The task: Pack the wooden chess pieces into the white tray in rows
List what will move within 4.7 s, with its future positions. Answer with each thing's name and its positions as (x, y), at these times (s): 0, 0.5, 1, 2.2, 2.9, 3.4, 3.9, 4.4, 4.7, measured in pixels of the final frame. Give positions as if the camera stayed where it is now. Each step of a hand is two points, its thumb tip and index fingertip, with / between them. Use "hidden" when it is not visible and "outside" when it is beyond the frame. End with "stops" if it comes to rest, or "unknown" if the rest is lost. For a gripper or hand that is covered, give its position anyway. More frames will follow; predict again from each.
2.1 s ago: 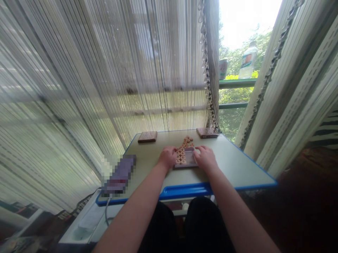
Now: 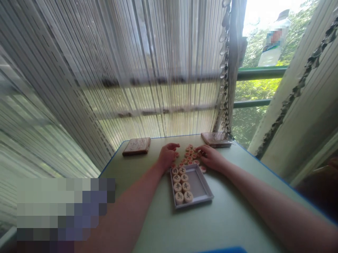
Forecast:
left hand: (173, 156)/(180, 147) (175, 159)/(183, 152) (178, 156)/(184, 153) (176, 151)/(178, 151) (182, 152)/(184, 155) (177, 151)/(179, 155) (176, 151)/(178, 155) (174, 151)/(176, 154) (174, 150)/(176, 154)
right hand: (201, 157)/(195, 151) (198, 157)/(191, 158) (196, 160)/(191, 161) (198, 158)/(197, 155) (196, 175)/(193, 170) (196, 171)/(194, 171) (195, 169)/(193, 165) (194, 164)/(198, 170) (193, 159)/(192, 160)

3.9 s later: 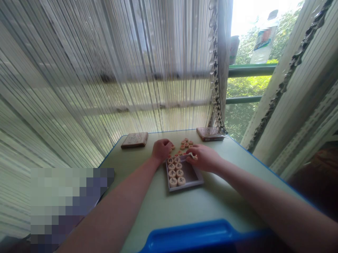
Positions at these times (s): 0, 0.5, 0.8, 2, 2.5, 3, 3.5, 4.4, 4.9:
round wooden chess piece with red character: hidden hidden hidden (189, 145) (188, 166) (190, 165) stops
left hand: (171, 143)/(173, 146) (169, 143)/(171, 146) (169, 142)/(171, 146) (179, 137)/(182, 143) (181, 158)/(186, 158) (182, 161)/(188, 164) (184, 166)/(188, 169) (189, 170)/(191, 171) (187, 166)/(192, 170)
right hand: (188, 158)/(186, 155) (187, 154)/(191, 159) (186, 149)/(186, 151) (189, 148)/(188, 146) (189, 172)/(188, 171) (192, 174)/(191, 174) (191, 172)/(191, 168) (192, 166)/(194, 164) (192, 167)/(192, 167)

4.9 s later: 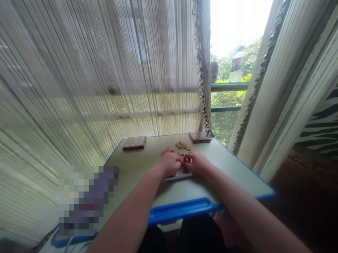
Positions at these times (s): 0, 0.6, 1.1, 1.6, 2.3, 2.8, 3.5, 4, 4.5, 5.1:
white square tray: (178, 171) (178, 171) (178, 171) (178, 171) (178, 171) (178, 171) (178, 171) (177, 169) (174, 176) (176, 178)
left hand: (180, 162)/(184, 166) (179, 161)/(183, 163) (179, 159)/(181, 164) (179, 161)/(181, 166) (174, 156)/(176, 161) (157, 152)/(162, 149) (163, 153)/(164, 150) (165, 151)/(166, 158) (170, 152)/(170, 162) (160, 144)/(166, 153)
right hand: (184, 163)/(184, 164) (184, 161)/(186, 162) (186, 158)/(186, 160) (184, 162)/(186, 162) (185, 160)/(185, 159) (190, 156)/(188, 151) (187, 157)/(187, 157) (187, 160)/(184, 158) (188, 161)/(187, 161) (183, 157)/(182, 154)

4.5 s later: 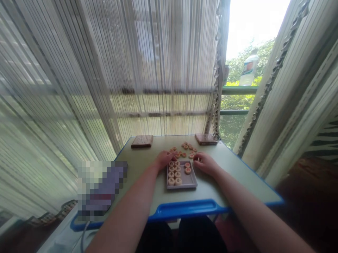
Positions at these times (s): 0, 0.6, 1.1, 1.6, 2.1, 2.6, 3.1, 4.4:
round wooden chess piece with red character: hidden hidden hidden hidden hidden hidden (174, 152) (184, 149)
left hand: (178, 152)/(176, 161) (168, 143)/(173, 153) (170, 148)/(170, 148) unknown
right hand: (195, 161)/(193, 161) (189, 157)/(189, 154) (185, 155)/(185, 147) (187, 153)/(184, 150) (186, 154)/(183, 152) (185, 154)/(184, 152) (186, 153)/(183, 151) (187, 148)/(187, 146)

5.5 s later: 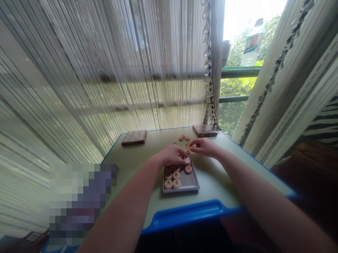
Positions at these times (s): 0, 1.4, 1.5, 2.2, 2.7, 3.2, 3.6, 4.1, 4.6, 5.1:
round wooden chess piece with red character: hidden hidden hidden hidden hidden (183, 150) (183, 151) (187, 147) (190, 166) (186, 168)
left hand: (189, 163)/(188, 159) (188, 164)/(188, 161) (189, 164)/(188, 160) (174, 147)/(172, 143) (172, 149)/(176, 145) (177, 153)/(177, 151) (177, 151)/(177, 150) (178, 148)/(180, 147) (180, 146)/(182, 145) (182, 163)/(185, 164)
right hand: (190, 150)/(189, 148) (190, 173)/(185, 161) (190, 173)/(185, 160) (187, 148)/(186, 141) (185, 152)/(182, 146) (183, 151)/(180, 154) (184, 153)/(181, 153) (188, 148)/(186, 147) (192, 166)/(192, 164) (190, 171)/(189, 172)

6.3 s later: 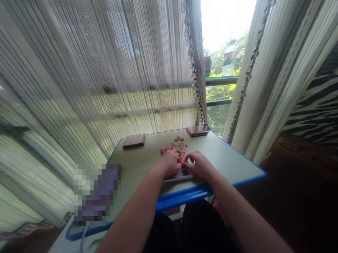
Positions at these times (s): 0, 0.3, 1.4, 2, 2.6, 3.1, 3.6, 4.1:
left hand: (182, 164)/(183, 165) (181, 163)/(183, 165) (157, 151)/(163, 145) (167, 136)/(171, 134) (174, 140)/(177, 138) (174, 142)/(176, 139) (173, 145)/(177, 141) (175, 146)/(177, 145)
right hand: (185, 163)/(186, 163) (186, 163)/(186, 163) (189, 154)/(185, 152) (181, 139)/(180, 135) (184, 141)/(181, 140) (182, 144)/(181, 144) (184, 149)/(180, 148) (180, 147)/(177, 148)

